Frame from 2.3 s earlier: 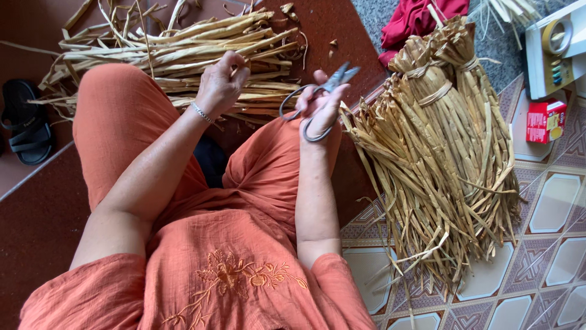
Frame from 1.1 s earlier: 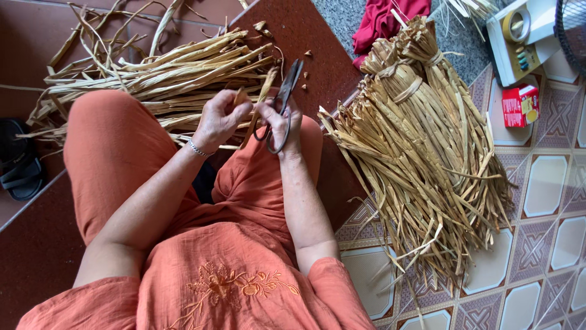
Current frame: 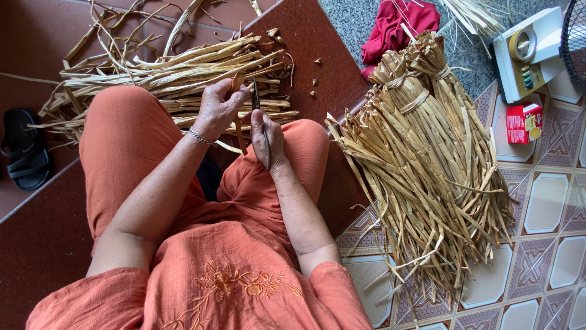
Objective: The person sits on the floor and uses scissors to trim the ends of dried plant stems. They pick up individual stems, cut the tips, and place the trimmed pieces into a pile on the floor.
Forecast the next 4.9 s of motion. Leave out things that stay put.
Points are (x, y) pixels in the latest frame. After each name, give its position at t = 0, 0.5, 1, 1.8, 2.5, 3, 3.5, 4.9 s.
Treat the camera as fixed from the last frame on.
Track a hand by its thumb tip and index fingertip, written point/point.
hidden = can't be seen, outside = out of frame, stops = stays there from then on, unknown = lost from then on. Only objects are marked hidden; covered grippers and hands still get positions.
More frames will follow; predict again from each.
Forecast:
metal scissors: (260, 119) (257, 117) (317, 113) (312, 110) (277, 117) (256, 118) (256, 120) (285, 112)
small bunch of dried stems: (239, 124) (229, 126) (210, 112) (242, 108) (246, 132) (225, 125) (221, 129) (251, 115)
left hand: (247, 89)/(245, 94) (241, 93)/(242, 97) (218, 64)/(218, 67) (250, 99)/(248, 102) (256, 101)/(256, 95) (240, 89)/(240, 88) (240, 91)/(242, 93) (256, 121)/(266, 90)
right hand: (257, 111)/(248, 120) (256, 111)/(243, 114) (347, 107)/(315, 90) (310, 91)/(306, 88) (258, 116)/(259, 106) (250, 113)/(248, 103) (247, 116)/(248, 118) (271, 105)/(272, 104)

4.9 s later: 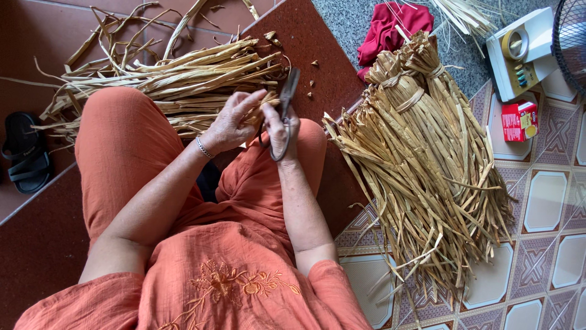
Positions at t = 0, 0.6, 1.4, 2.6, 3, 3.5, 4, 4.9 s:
metal scissors: (283, 112) (370, 168) (387, 243) (282, 144) (283, 139) (325, 135) (294, 146) (272, 149)
small bunch of dried stems: (249, 115) (276, 124) (291, 137) (256, 167) (266, 174) (268, 178) (263, 186) (262, 179)
left hand: (254, 121)/(263, 90) (234, 98)/(250, 101) (208, 55)/(222, 55) (239, 101)/(244, 103) (246, 110)/(249, 115) (252, 126)/(253, 128) (241, 115)/(249, 128) (246, 130)/(241, 142)
right hand: (269, 105)/(269, 104) (374, 153)/(362, 156) (404, 228)/(392, 231) (287, 144)/(270, 132) (283, 131)/(265, 132) (349, 122)/(311, 120) (317, 127)/(281, 127) (276, 144)/(256, 137)

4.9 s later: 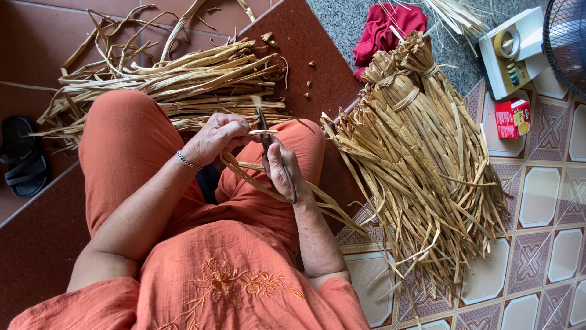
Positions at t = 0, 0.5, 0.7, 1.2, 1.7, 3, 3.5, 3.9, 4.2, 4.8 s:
metal scissors: (271, 149) (273, 150) (269, 149) (269, 152) (265, 152) (278, 132) (290, 126) (283, 128) (332, 125) (340, 194)
small bunch of dried stems: (261, 179) (261, 173) (258, 173) (257, 173) (256, 173) (257, 180) (256, 182) (263, 184) (277, 157) (275, 124)
left hand: (245, 131)/(240, 142) (250, 122)/(248, 112) (245, 122)/(246, 120) (237, 119)/(240, 118) (241, 123)/(243, 122) (249, 132)/(252, 111) (257, 136)/(259, 124) (264, 137)/(262, 129) (279, 159)/(283, 145) (246, 72)/(262, 74)
right hand: (275, 144)/(255, 137) (271, 148)/(262, 134) (274, 148)/(256, 132) (283, 140)/(251, 133) (266, 147)/(251, 134) (256, 127)/(259, 126) (275, 118)/(274, 120) (267, 123)/(266, 123) (317, 107)/(310, 111) (316, 183)/(315, 187)

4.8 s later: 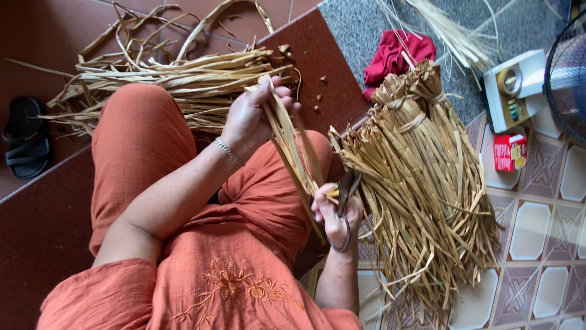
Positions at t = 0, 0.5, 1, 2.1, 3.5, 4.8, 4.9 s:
metal scissors: (342, 207) (342, 230) (334, 238) (291, 148) (315, 134) (320, 139) (319, 143)
small bunch of dried stems: (286, 133) (277, 123) (242, 89) (234, 131) (240, 135) (268, 139) (267, 140)
left hand: (263, 80)/(278, 84) (234, 28)/(254, 32) outside (260, 100)/(269, 100) (257, 116)/(267, 122) (264, 145)/(271, 104) (259, 146)/(269, 105)
right hand: (320, 195)/(318, 199) (323, 219)/(319, 222) (317, 230)/(316, 232) (283, 147)/(287, 116) (318, 115)/(301, 114) (307, 124)/(302, 115) (310, 128)/(302, 117)

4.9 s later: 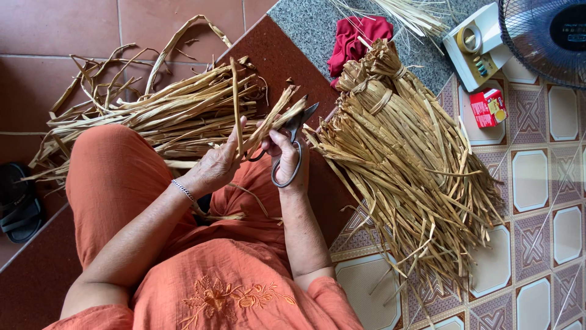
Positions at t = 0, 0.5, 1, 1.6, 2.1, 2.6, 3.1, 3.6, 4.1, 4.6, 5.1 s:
metal scissors: (290, 142) (280, 137) (280, 138) (310, 163) (333, 201) (334, 199) (332, 200) (332, 198) (329, 198) (332, 202) (338, 211)
small bunch of dried stems: (243, 151) (252, 150) (250, 147) (202, 103) (282, 128) (338, 147) (380, 160) (396, 171) hidden hidden hidden
left hand: (239, 159)/(238, 117) (236, 167)/(248, 138) (247, 168)/(251, 139) (222, 92)/(216, 93) unknown
right hand: (277, 130)/(268, 121) (255, 137)/(269, 122) (261, 136)/(261, 125) (312, 154)/(302, 148) (341, 197)/(322, 183) (344, 194)/(325, 180) (340, 196)/(321, 183) (341, 194)/(320, 181) (335, 194)/(315, 184) (343, 195)/(321, 183) (344, 199)/(327, 194)

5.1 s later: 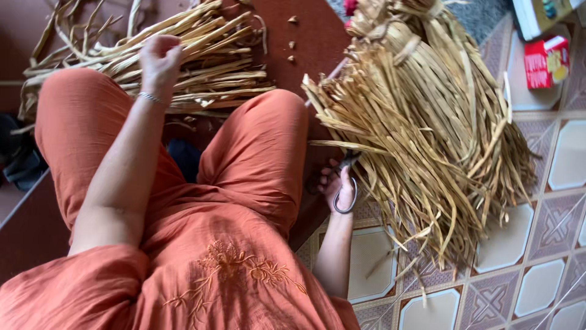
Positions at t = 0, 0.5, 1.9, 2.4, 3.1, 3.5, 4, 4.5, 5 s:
metal scissors: (341, 179) (346, 187) (229, 120) (231, 119) (223, 113) (228, 110) (222, 114) stops
small bunch of dried stems: hidden hidden (204, 122) (187, 125) (183, 134) (188, 129) (185, 131) stops
left hand: (184, 44)/(182, 38) (206, 97)/(193, 84) (186, 74)/(192, 71) (198, 84)/(198, 79) (205, 98)/(206, 93) (202, 92)/(201, 85) (193, 86)/(202, 81) (191, 85)/(200, 90) (196, 86)/(206, 90)
right hand: (349, 166)/(331, 159) (342, 172)/(338, 171) (208, 118)/(209, 114) (213, 106)/(209, 102) (211, 100)/(207, 104) (217, 96)/(209, 98) (204, 101)/(208, 96) (196, 105)/(206, 97) (204, 103)/(211, 104)

